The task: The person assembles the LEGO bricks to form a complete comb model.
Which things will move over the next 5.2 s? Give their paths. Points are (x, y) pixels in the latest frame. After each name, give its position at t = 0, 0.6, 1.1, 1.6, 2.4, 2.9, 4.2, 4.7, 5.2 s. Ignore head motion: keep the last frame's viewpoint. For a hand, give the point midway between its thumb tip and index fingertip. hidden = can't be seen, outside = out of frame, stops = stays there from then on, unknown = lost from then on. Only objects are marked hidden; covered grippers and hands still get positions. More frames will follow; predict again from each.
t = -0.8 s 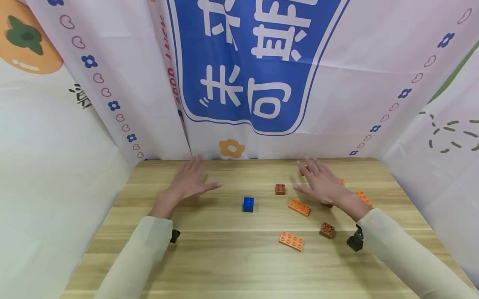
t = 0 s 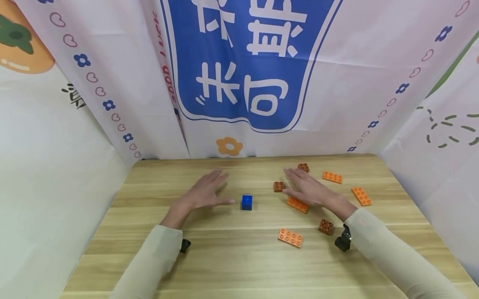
brown square brick: (278, 187) (278, 187) (278, 187) (278, 186) (277, 186) (271, 186) (256, 193) (251, 196) (248, 196)
left hand: (224, 187) (236, 197) (239, 200) stops
right hand: (278, 179) (272, 180) (272, 181) (271, 185) (269, 185) (264, 186) (249, 193) (244, 196) (241, 196)

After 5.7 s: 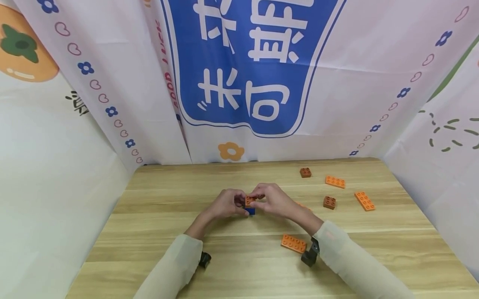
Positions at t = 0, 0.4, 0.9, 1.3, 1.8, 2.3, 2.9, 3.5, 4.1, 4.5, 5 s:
flat orange rectangular plate: (293, 243) (293, 243) (293, 243) (293, 243) (293, 243) (293, 243) (293, 243) (293, 243) (294, 242) (290, 240) (284, 226)
right hand: (242, 200) (242, 200) (241, 201) (242, 200) (244, 201) (255, 206) (269, 225) (280, 241) (279, 243) (276, 241) (270, 227)

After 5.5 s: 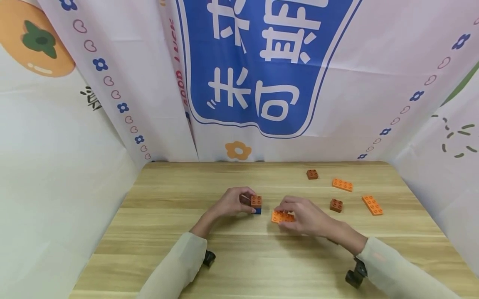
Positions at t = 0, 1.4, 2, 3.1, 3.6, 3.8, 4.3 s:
flat orange rectangular plate: (283, 218) (266, 198) (262, 198) stops
right hand: (269, 217) (253, 200) (250, 200) (249, 200) (253, 201) (258, 201) (280, 206)

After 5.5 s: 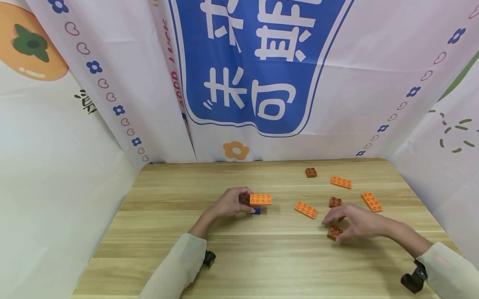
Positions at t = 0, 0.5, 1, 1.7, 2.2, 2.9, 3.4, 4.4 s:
brown square brick: (335, 233) (335, 234) (333, 234) (322, 225) (310, 214) (289, 205) (279, 200) (260, 196)
right hand: (321, 233) (325, 235) (323, 235) (312, 227) (301, 217) (279, 206) (269, 201) (252, 197)

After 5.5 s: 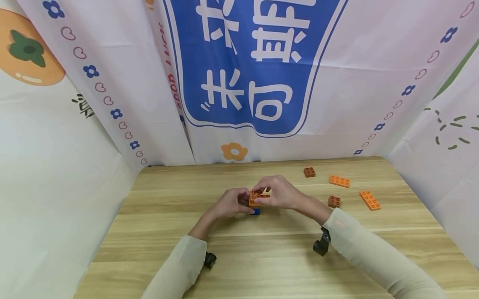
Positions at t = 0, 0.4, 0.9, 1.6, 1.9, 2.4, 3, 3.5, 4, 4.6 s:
right hand: (246, 197) (246, 197) (246, 198) (246, 197) (246, 197) (251, 196) (271, 196) (286, 202) (294, 205) (294, 206)

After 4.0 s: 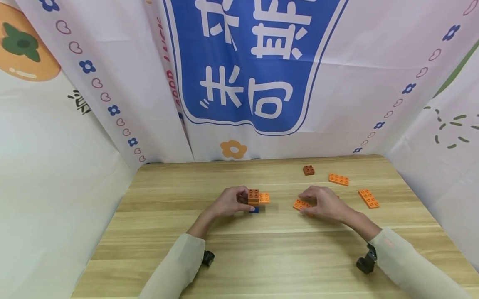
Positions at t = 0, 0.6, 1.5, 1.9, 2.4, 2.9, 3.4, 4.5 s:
flat orange rectangular plate: (303, 207) (304, 206) (303, 205) (302, 201) (295, 198) (287, 196) (278, 194) (260, 192)
right hand: (293, 204) (293, 205) (292, 204) (289, 201) (283, 199) (275, 198) (266, 196) (248, 194)

